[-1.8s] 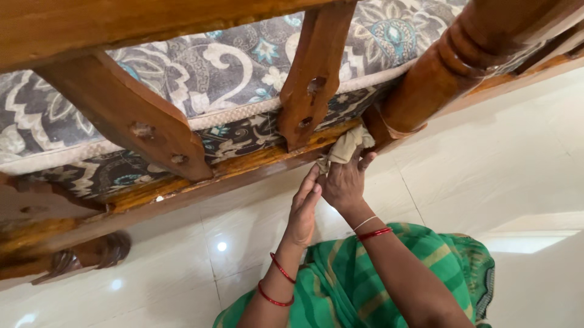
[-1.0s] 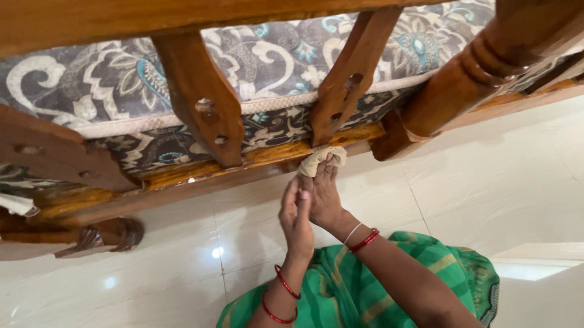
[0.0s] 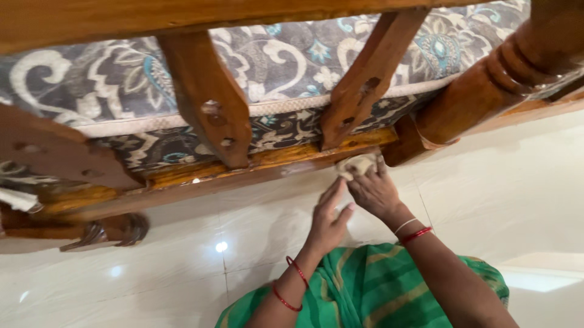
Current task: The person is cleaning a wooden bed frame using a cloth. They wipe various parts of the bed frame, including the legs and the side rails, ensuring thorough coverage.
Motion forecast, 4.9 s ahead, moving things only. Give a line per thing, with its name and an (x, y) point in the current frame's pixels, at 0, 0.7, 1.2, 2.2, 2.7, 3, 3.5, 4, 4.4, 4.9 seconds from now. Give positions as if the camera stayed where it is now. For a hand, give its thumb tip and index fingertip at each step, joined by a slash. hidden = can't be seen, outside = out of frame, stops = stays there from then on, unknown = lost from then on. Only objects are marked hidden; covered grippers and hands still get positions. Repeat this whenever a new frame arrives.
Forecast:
beige cleaning cloth: (358, 166) (346, 130) (323, 143) (330, 153) (334, 178) (326, 200) (342, 146) (345, 122) (326, 155) (328, 158)
left hand: (350, 205)/(338, 180) (367, 200)/(324, 164) (343, 184)/(317, 160) (307, 172)/(292, 155) (305, 176)/(309, 164) (291, 168)/(288, 155) (295, 159)/(286, 150) (323, 125)/(315, 113) (322, 156)/(313, 142) (321, 159)/(316, 149)
right hand: (351, 186)/(342, 172) (316, 163)/(322, 139) (318, 181)/(308, 155) (325, 207)/(323, 175) (370, 182)/(375, 184) (370, 190)/(372, 174) (399, 109)/(408, 106) (353, 112)/(369, 95) (335, 149)/(339, 142) (339, 153)/(341, 149)

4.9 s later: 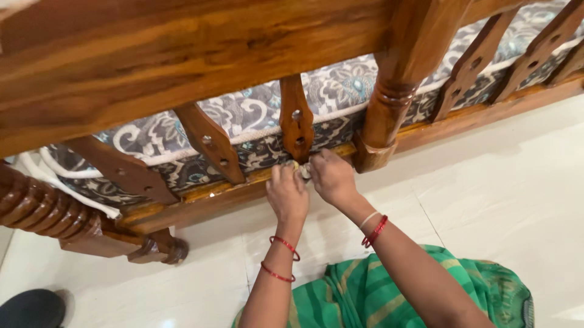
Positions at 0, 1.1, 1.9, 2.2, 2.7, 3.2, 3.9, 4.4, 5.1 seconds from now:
beige cleaning cloth: (301, 169) (299, 134) (302, 162) (301, 142) (295, 95) (300, 135) (289, 84) (354, 78) (294, 101)
left hand: (295, 170)/(292, 164) (292, 139)/(283, 132) (295, 173)/(293, 171) (280, 150)/(271, 137) (289, 101)/(279, 88) (293, 141)/(282, 132) (280, 94)/(273, 84) (348, 99)/(339, 84) (297, 130)/(287, 120)
right hand: (309, 165)/(311, 163) (303, 134)/(313, 124) (307, 162)/(317, 166) (321, 141)/(331, 126) (299, 97)/(307, 94) (306, 134)/(319, 132) (293, 87)/(298, 84) (371, 88)/(364, 81) (302, 104)/(312, 95)

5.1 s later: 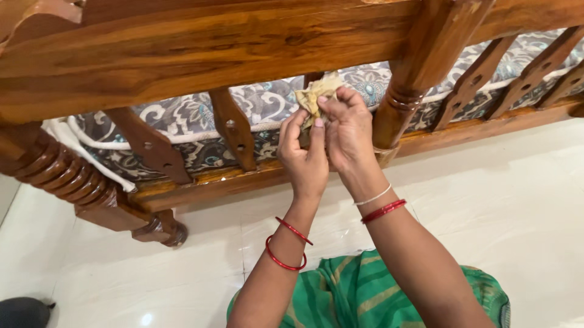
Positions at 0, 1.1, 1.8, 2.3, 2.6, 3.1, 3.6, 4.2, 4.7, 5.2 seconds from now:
beige cleaning cloth: (317, 97) (293, 94) (215, 102) (245, 131) (243, 140) (226, 105) (239, 123) (249, 142) (237, 126) (236, 154)
left hand: (318, 123)/(309, 114) (292, 135)/(286, 111) (205, 115)/(191, 102) (240, 150)/(234, 140) (234, 154)/(226, 146) (217, 112)/(207, 109) (232, 137)/(216, 132) (243, 156)/(235, 151) (235, 146)/(216, 134) (240, 163)/(235, 156)
right hand: (324, 99)/(333, 92) (301, 95)/(300, 88) (225, 100)/(232, 92) (252, 136)/(258, 126) (252, 146)/(256, 133) (226, 109)/(240, 108) (242, 128)/(257, 129) (254, 150)/(263, 149) (243, 139)/(251, 124) (243, 162)/(239, 155)

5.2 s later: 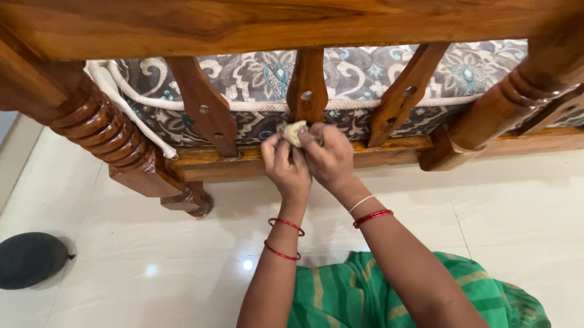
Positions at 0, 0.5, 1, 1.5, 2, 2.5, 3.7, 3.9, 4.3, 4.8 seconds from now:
beige cleaning cloth: (294, 133) (302, 126) (297, 135) (303, 144) (304, 114) (309, 128) (307, 147) (317, 139) (313, 122) (309, 147)
left hand: (294, 143)/(291, 135) (298, 140)/(290, 129) (294, 145)/(291, 141) (296, 152)/(288, 143) (294, 125)/(280, 114) (295, 138)/(285, 130) (300, 151)/(296, 139) (301, 145)/(292, 136) (299, 138)/(288, 129) (301, 160)/(294, 149)
right hand: (301, 143)/(300, 134) (309, 138)/(310, 120) (305, 142)/(302, 132) (310, 151)/(315, 135) (311, 115)/(315, 107) (316, 132)/(320, 125) (319, 154)/(318, 142) (329, 144)/(338, 128) (317, 130)/(332, 109) (314, 153)/(317, 141)

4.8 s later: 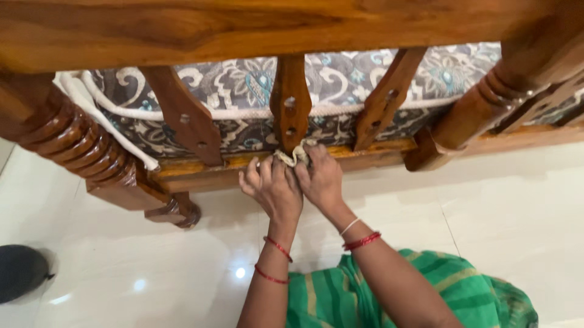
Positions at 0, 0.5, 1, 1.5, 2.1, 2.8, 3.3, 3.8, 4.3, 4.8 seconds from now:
beige cleaning cloth: (295, 155) (296, 173) (238, 172) (234, 174) (244, 172) (380, 137) (417, 69) (469, 67) (435, 74) (502, 61)
left hand: (286, 168)/(279, 158) (299, 191)/(296, 187) (239, 191)/(227, 187) (232, 191)/(220, 185) (238, 187)/(233, 182) (364, 163)/(354, 151) (393, 97)/(389, 89) (457, 100)/(458, 92) (423, 112)/(422, 103) (473, 104)/(465, 87)
right hand: (300, 161)/(302, 148) (306, 181)/(302, 162) (238, 182)/(240, 170) (239, 180)/(244, 154) (249, 178)/(252, 157) (401, 139)/(411, 123) (446, 49)/(435, 49) (502, 53)/(481, 49) (461, 59)/(447, 49) (519, 71)/(529, 47)

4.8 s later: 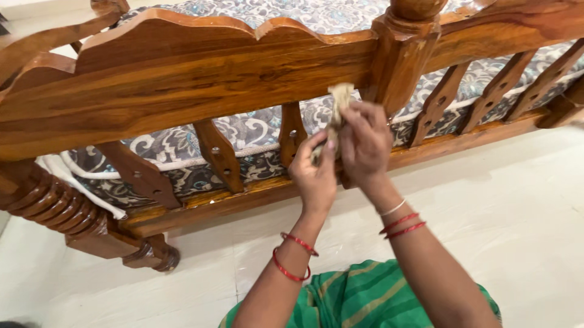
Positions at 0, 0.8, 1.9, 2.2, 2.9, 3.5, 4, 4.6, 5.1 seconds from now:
beige cleaning cloth: (336, 111) (354, 74) (240, 70) (173, 150) (195, 194) (116, 139) (164, 183) (150, 172) (155, 195)
left hand: (331, 141)/(326, 129) (341, 109)/(348, 91) (291, 136)/(251, 101) (229, 184)/(182, 166) (198, 209)/(178, 192) (96, 147)/(106, 143) (153, 195)/(133, 183) (142, 187)/(132, 180) (146, 206)/(136, 201)
right hand: (343, 118)/(339, 104) (357, 72)/(356, 73) (251, 111)/(238, 74) (211, 167)/(180, 143) (218, 209)/(205, 197) (122, 145)/(131, 137) (174, 188)/(175, 182) (162, 185)/(162, 182) (168, 201)/(167, 200)

